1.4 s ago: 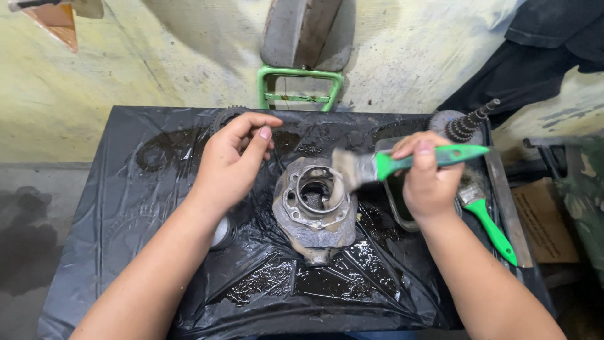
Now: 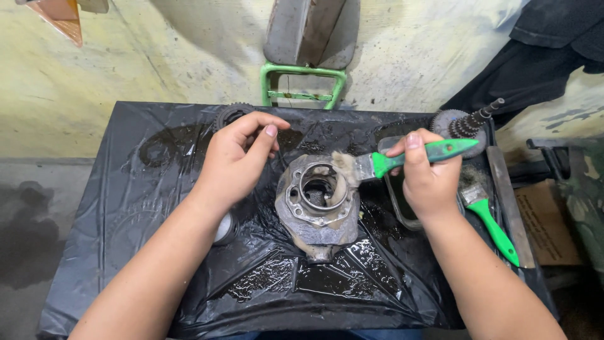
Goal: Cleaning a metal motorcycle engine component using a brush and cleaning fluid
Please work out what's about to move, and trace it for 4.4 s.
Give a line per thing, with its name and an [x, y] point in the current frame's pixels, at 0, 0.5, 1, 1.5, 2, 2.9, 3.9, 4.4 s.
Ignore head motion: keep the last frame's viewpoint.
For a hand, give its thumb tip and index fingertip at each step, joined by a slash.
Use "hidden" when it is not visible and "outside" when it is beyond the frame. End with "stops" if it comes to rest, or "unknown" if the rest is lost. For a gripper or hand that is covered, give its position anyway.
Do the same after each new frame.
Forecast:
paintbrush with green and gray handle: [404, 161] [386, 152] [350, 138] [298, 135] [313, 116] [290, 159] [277, 149] [336, 123]
left hand: [268, 128]/[285, 126] [266, 127]/[276, 110] [262, 125]/[269, 104] [254, 121]/[252, 92] [249, 119]/[250, 93] [249, 118]/[253, 94] [251, 118]/[258, 96] [252, 118]/[258, 99]
right hand: [413, 133]/[392, 156] [389, 135]/[376, 149] [342, 122]/[341, 140] [277, 105]/[300, 137] [293, 99]/[320, 129] [264, 148]/[286, 157] [258, 145]/[288, 141] [316, 99]/[343, 134]

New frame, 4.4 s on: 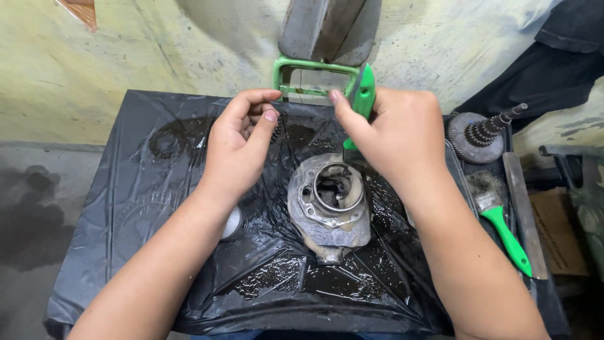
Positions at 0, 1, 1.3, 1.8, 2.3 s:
paintbrush with green and gray handle: [358, 121] [325, 183] [339, 205] [337, 207] [348, 134]
left hand: [269, 113]/[277, 93] [271, 112]/[281, 95] [274, 113]/[282, 101] stops
right hand: [338, 95]/[364, 133] [294, 179]/[311, 190] [303, 211]/[340, 214] [306, 214]/[329, 214] [332, 115]/[356, 143]

